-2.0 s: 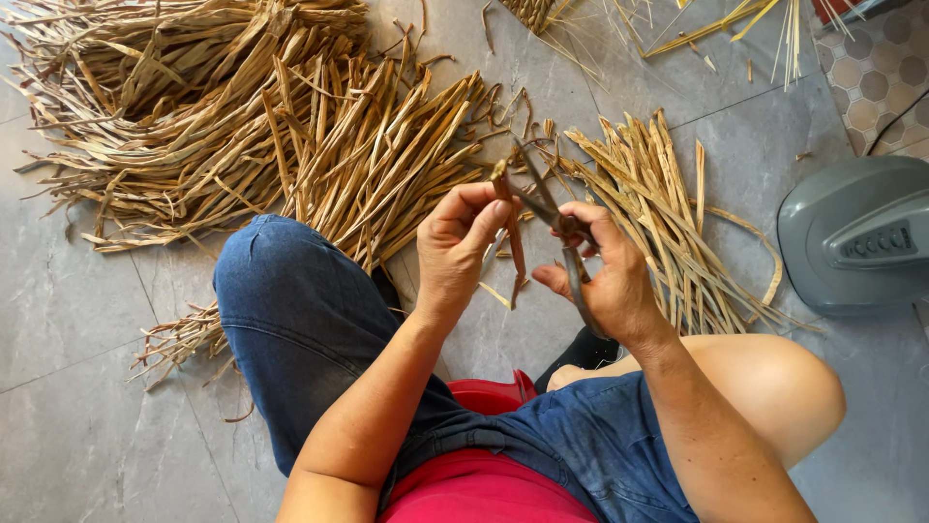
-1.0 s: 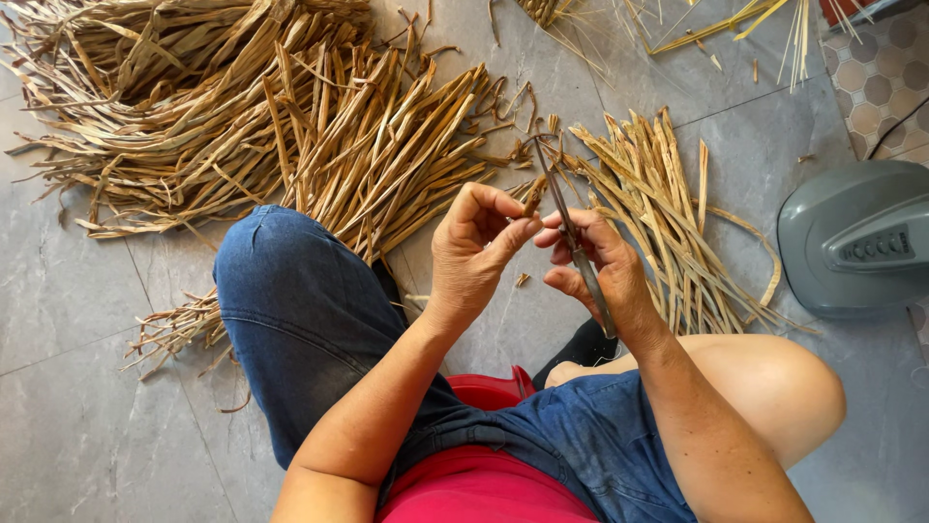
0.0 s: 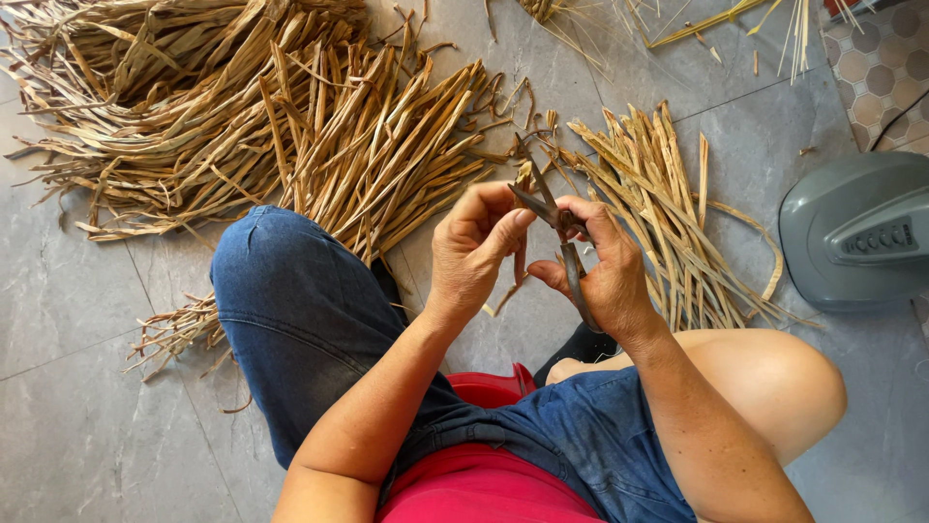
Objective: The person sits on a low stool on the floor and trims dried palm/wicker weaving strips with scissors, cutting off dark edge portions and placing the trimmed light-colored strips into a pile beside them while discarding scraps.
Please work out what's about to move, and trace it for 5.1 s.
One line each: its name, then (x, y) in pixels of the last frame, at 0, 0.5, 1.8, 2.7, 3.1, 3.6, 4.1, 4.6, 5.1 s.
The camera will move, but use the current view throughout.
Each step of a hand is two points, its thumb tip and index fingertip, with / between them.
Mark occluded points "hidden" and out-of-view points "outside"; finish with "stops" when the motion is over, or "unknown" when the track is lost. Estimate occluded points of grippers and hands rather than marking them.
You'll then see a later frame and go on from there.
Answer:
metal scissors: (559, 221) (552, 221) (636, 231) (559, 221) (548, 214) (570, 208) (591, 235) (584, 261) (628, 240)
dried palm strip: (520, 254) (524, 269) (492, 210) (513, 212) (502, 196) (589, 262) (604, 287) (604, 305) (618, 278)
left hand: (522, 215)/(519, 200) (518, 209)/(523, 205) (407, 148)/(422, 135) (525, 207)/(531, 182) (513, 203)/(515, 201) (517, 204)/(521, 184) (617, 346)/(637, 330) (615, 364)/(634, 353) (612, 359)/(646, 336)
right hand: (526, 270)/(562, 202) (520, 272)/(553, 211) (616, 256)/(616, 233) (545, 271)/(572, 211) (534, 267)/(557, 203) (560, 235)/(559, 230) (576, 263)/(599, 237) (578, 297)/(594, 273) (607, 263)/(616, 234)

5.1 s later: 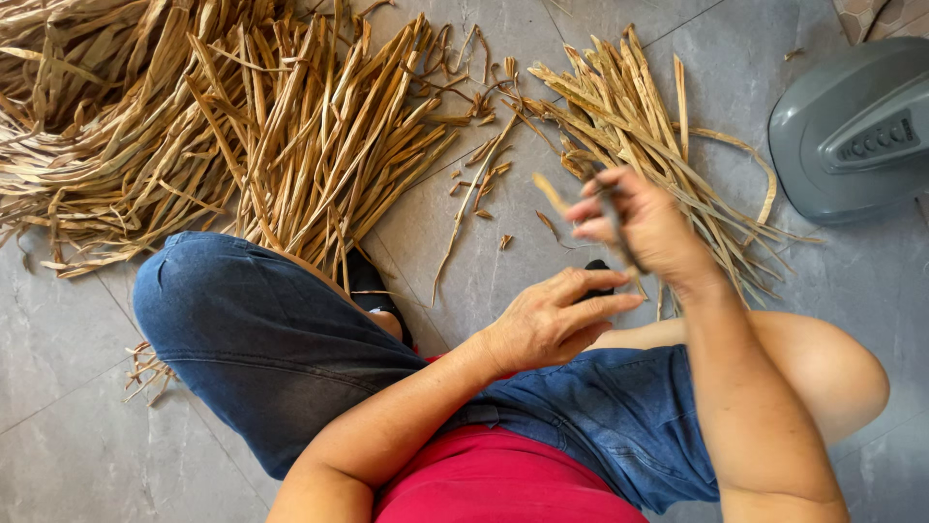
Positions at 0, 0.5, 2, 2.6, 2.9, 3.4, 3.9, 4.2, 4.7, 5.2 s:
metal scissors: (604, 196) (746, 140) (540, 207) (559, 177) (556, 179) (553, 177) (529, 172) (560, 147) (543, 151) (562, 172)
dried palm strip: (598, 240) (719, 180) hidden hidden hidden hidden hidden hidden hidden hidden
dried palm strip: (472, 192) (478, 178) (489, 241) (462, 236) (451, 230) (314, 150) (258, 166) (256, 180) (155, 183) (521, 215)
left hand: (600, 330)/(632, 303) (478, 252)/(470, 223) (451, 151)/(466, 132) (493, 177)/(500, 160) (486, 175)/(491, 158) (268, 147)/(267, 110) (89, 196)/(95, 152) (33, 225)/(25, 175) (29, 268)/(29, 211) (486, 185)/(502, 169)
right hand: (585, 225)/(590, 192) (740, 172)/(737, 148) (531, 248)/(543, 204) (530, 232)/(553, 166) (532, 225)/(545, 183) (541, 216)/(541, 198) (537, 196)/(509, 183) (552, 176)/(540, 159) (535, 182)/(525, 174) (538, 217)/(548, 175)

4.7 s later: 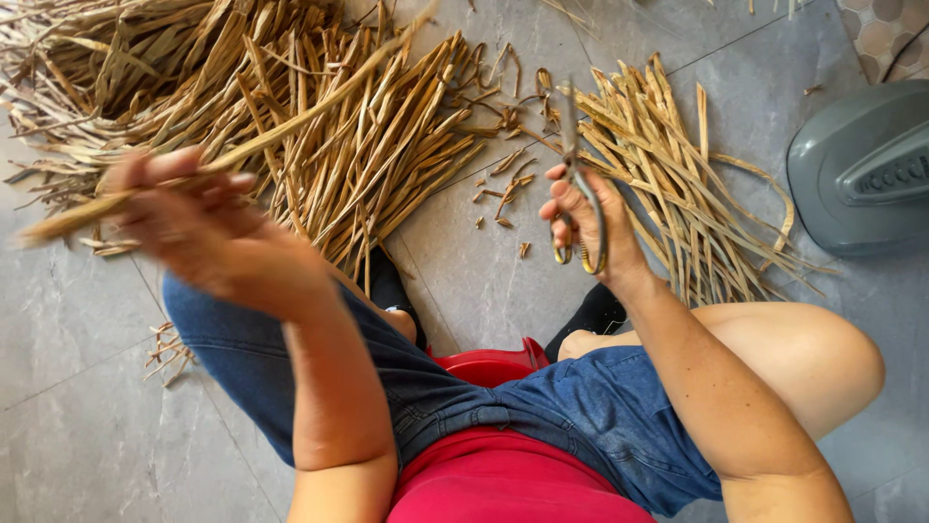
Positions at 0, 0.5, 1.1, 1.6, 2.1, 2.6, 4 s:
metal scissors: (570, 157) (587, 176) (728, 103) (682, 107) (692, 114) (638, 123) (672, 117)
dried palm strip: (239, 154) (550, 211) hidden hidden hidden hidden hidden
dried palm strip: hidden hidden hidden hidden hidden (376, 169) (595, 127)
left hand: (145, 209)/(149, 163) (518, 182)/(533, 169) (416, 119)/(400, 106) (373, 189)/(357, 163) (326, 260)/(315, 251) (394, 197)/(399, 175) (580, 153)/(574, 120)
right hand: (562, 183)/(552, 178) (563, 217)/(573, 178) (731, 148)/(749, 123) (655, 149)/(686, 112) (659, 161)/(695, 119) (615, 165)/(644, 116) (588, 148)/(639, 102)

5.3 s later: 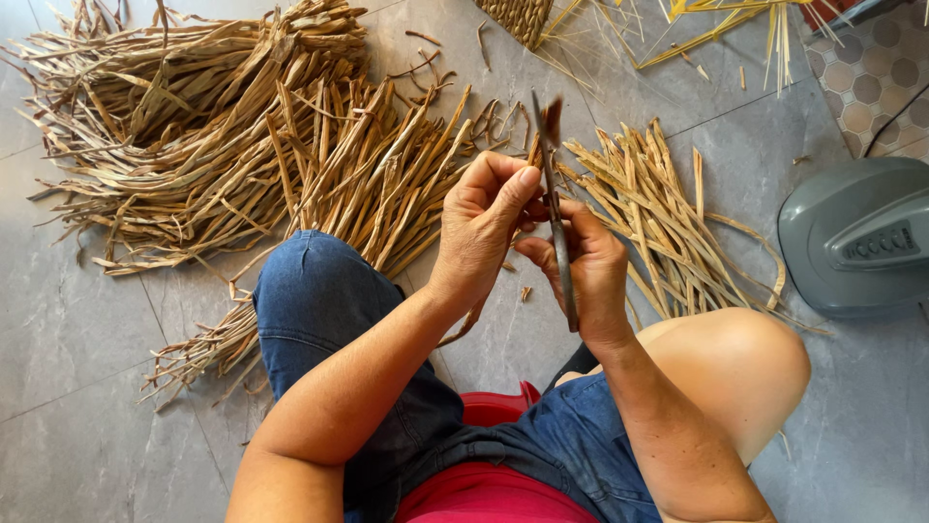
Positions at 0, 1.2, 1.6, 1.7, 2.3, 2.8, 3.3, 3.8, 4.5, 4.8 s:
metal scissors: (553, 203) (864, 210) (777, 152) (779, 147) (611, 182) (601, 188) (597, 191) (710, 197) (770, 251) (745, 193)
dried palm strip: (515, 225) (546, 155) (547, 249) (543, 258) (488, 225) (454, 193) (587, 270) (721, 213) (707, 203) (688, 203)
left hand: (524, 178)/(527, 178) (361, 101)/(382, 82) (399, 130)/(428, 123) (441, 159)/(459, 162) (483, 246)/(463, 259) (465, 204)/(464, 206) (581, 322)/(610, 287) (486, 282)/(480, 267) (406, 232)/(399, 235) (449, 199)/(440, 198)
right hand: (516, 239)/(533, 206) (796, 180)/(817, 172) (713, 195)/(776, 167) (700, 196)/(770, 165) (586, 221)/(599, 172) (585, 206)/(581, 191) (568, 218)/(581, 190) (718, 216)/(714, 187) (777, 268)/(776, 245) (741, 215)/(756, 185)

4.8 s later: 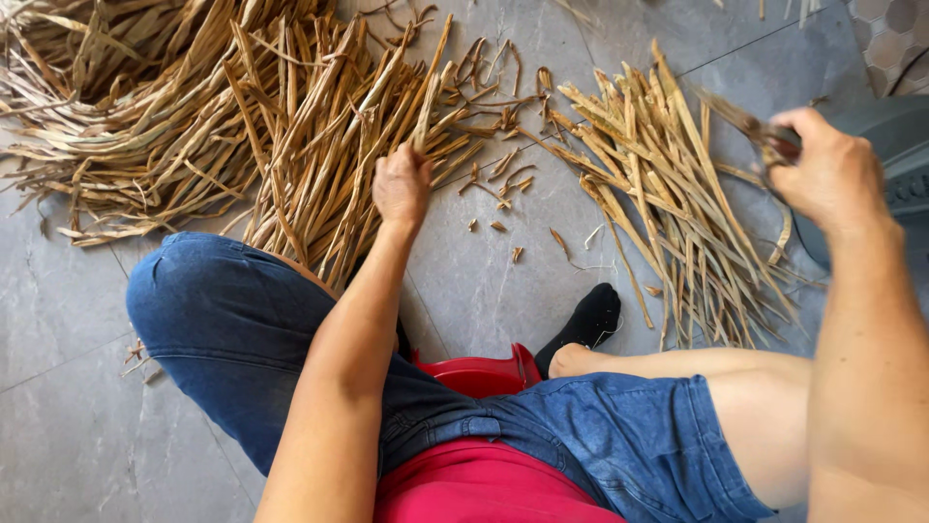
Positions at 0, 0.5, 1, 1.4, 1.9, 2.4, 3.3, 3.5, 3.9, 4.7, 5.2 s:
metal scissors: (766, 138) (707, 136) (632, 170) (541, 211) (534, 222) (549, 201) (905, 126) (882, 126) (682, 181) (630, 161) (589, 181)
dried palm strip: (418, 142) (560, 224) (529, 260) (511, 254) (520, 263) (511, 239) (552, 173) (545, 212) (474, 169) (477, 202) (602, 280)
left hand: (429, 155)/(418, 154) (550, 248)/(560, 225) (522, 208)/(536, 199) (488, 191)/(493, 191) (494, 195)/(497, 192) (513, 215)/(515, 203) (347, 144)/(371, 119) (382, 146)/(424, 137) (483, 185)/(495, 188) (494, 206)/(488, 210) (606, 334)/(638, 310)
right hand: (760, 164)/(780, 129) (623, 176)/(682, 126) (555, 227)/(599, 161) (507, 283)/(546, 195) (497, 281)/(520, 215) (517, 243)/(533, 200) (800, 152)/(833, 134) (794, 157)/(881, 118) (648, 214)/(677, 148) (602, 194)/(603, 176) (564, 227)/(567, 202)

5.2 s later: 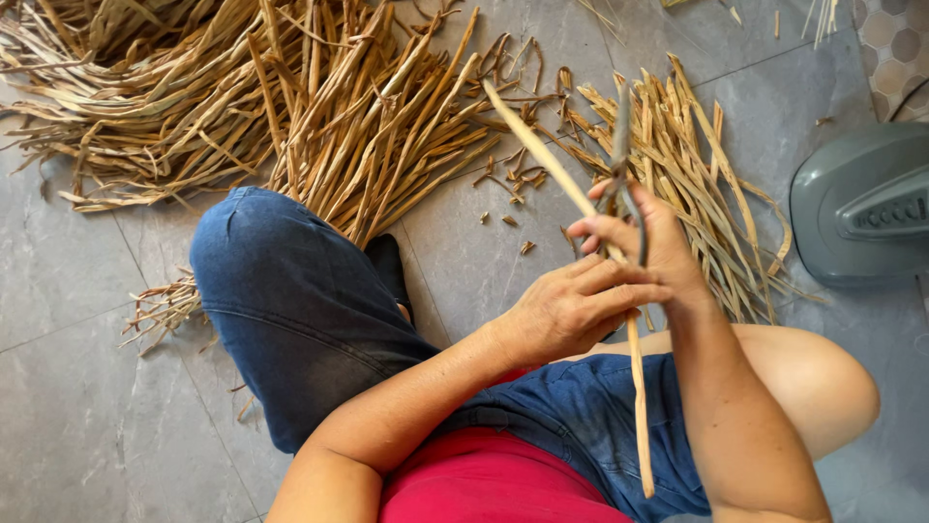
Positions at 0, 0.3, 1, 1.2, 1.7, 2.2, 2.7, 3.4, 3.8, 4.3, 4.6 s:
metal scissors: (618, 174) (703, 145) (759, 188) (722, 168) (648, 135) (592, 136) (521, 311) (605, 184) (580, 191) stops
dried palm strip: (624, 269) (710, 203) (708, 143) hidden hidden hidden hidden hidden hidden hidden hidden
dried palm strip: hidden hidden hidden (403, 175) (483, 139) (602, 123) (467, 216) (559, 218) (562, 239) (559, 227) (559, 229)
left hand: (629, 318)/(666, 294) (569, 267)/(588, 244) (421, 181)/(403, 157) (421, 184)/(402, 163) (497, 130)/(493, 120) (558, 189)/(556, 177) (393, 90)/(402, 59) (516, 154)/(532, 138) (537, 174)/(538, 151) (534, 177)/(527, 159) (537, 182)/(535, 177)
right hand: (590, 217)/(593, 194) (701, 170)/(707, 137) (762, 209)/(762, 174) (746, 196)/(740, 156) (628, 175)/(647, 129) (579, 174)/(595, 128) (534, 319)/(514, 296) (572, 247)/(610, 172) (551, 253)/(585, 174) (540, 250)/(583, 167) (539, 251)/(581, 170)

